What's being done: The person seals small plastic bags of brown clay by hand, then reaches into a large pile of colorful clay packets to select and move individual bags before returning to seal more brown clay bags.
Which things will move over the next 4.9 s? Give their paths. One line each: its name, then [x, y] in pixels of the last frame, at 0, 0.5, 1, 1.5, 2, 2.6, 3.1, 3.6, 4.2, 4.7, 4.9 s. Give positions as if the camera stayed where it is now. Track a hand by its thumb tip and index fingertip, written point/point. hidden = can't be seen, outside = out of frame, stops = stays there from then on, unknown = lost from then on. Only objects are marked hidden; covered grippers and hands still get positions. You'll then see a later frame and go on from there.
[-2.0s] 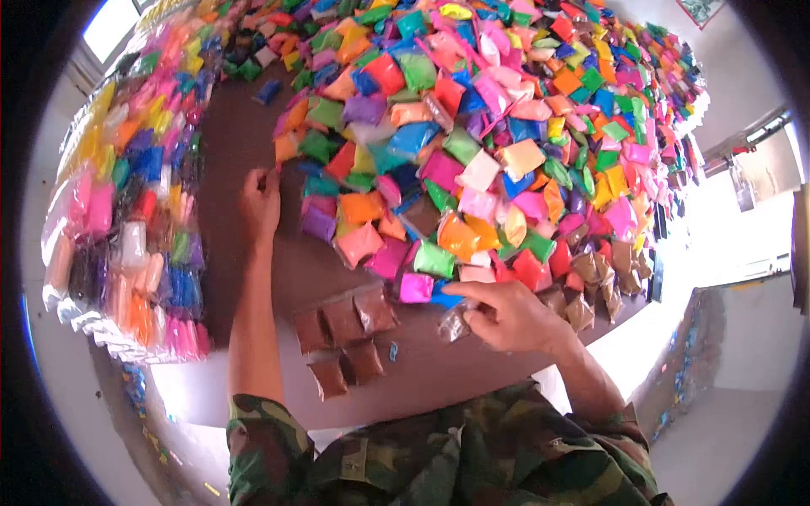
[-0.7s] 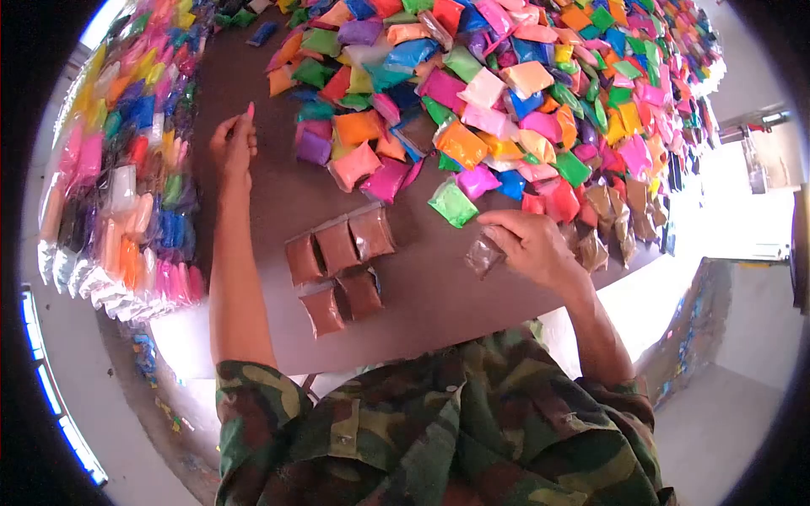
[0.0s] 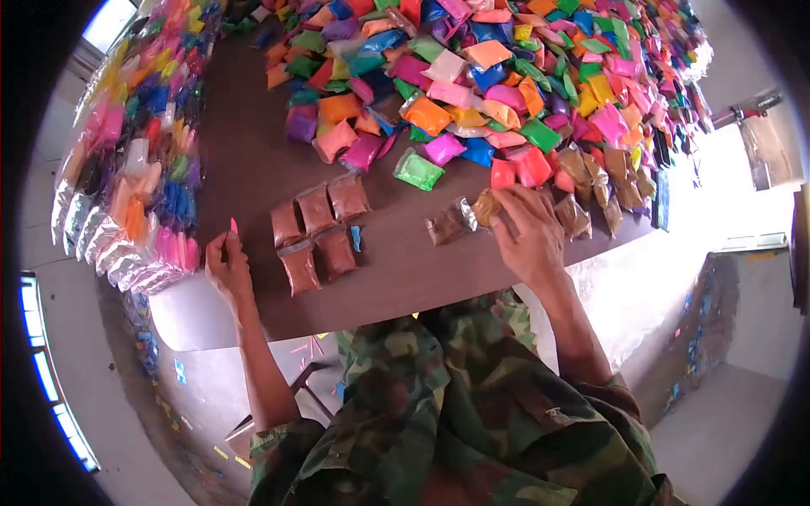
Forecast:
dark brown clay bag: [448, 224] [448, 224] [448, 224] [448, 224] [448, 224] [464, 210] [462, 214] [465, 208] [470, 225] [445, 261] [449, 260]
pink plastic clay tool: [234, 230] [235, 228] [236, 226] [236, 229] [237, 228] [237, 229] [236, 229] [236, 230] [252, 255] [260, 269] [260, 269]
tan clay bag: [487, 207] [497, 217] [506, 226] [506, 226] [509, 224] [535, 219] stops
left hand: [231, 233]/[232, 234] [232, 232]/[232, 234] [231, 233]/[230, 234] [232, 234]/[232, 236] [233, 232]/[233, 235] [232, 233]/[232, 233] [233, 234]/[233, 234] [233, 235]/[234, 235] [241, 257]/[237, 257] [425, 271]/[429, 263] [419, 268]/[420, 263]
right hand: [503, 219]/[499, 193] [501, 229]/[502, 211] [359, 246]/[362, 238] [534, 217]/[532, 203] [521, 237]/[518, 217] [449, 258]/[457, 212] [449, 261]/[461, 216] [446, 265]/[454, 223] [469, 252]/[466, 233] [449, 298]/[447, 273] [454, 300]/[459, 275]

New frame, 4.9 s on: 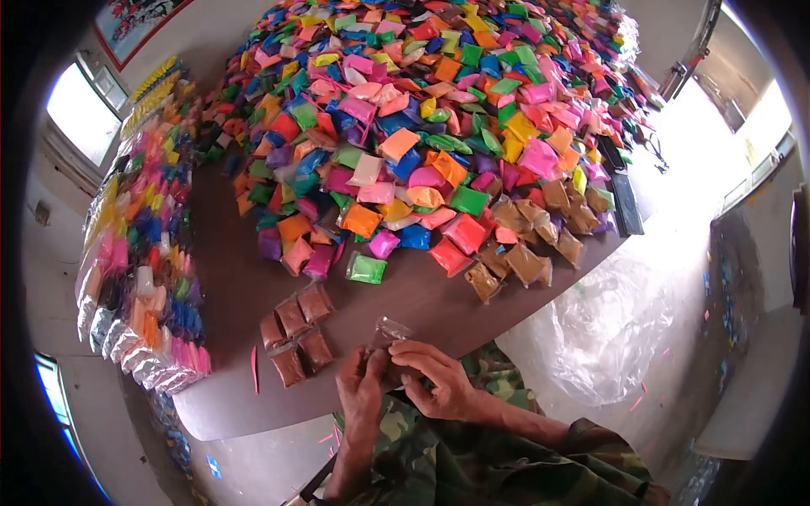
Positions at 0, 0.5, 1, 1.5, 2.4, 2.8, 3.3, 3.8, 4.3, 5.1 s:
right hand: [407, 373]/[399, 353] [395, 349]/[386, 348] [389, 344]/[380, 340] [391, 341]/[387, 344] [388, 347]/[386, 350] [386, 350]/[386, 351] [381, 355]/[379, 351] [385, 358]/[384, 355] [383, 363]/[382, 359] [390, 345]/[387, 344]

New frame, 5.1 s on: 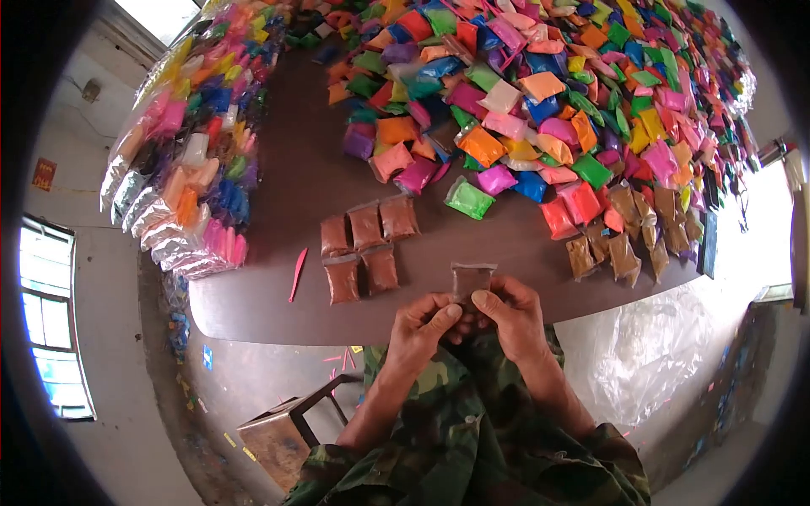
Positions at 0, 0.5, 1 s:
dark brown clay bag: [471, 286] [483, 277] [457, 310]
left hand: [454, 307]/[461, 303] [456, 311]/[448, 320] [457, 292]/[452, 291]
right hand: [479, 292]/[473, 290] [487, 290]/[478, 286] [460, 318]/[456, 311]

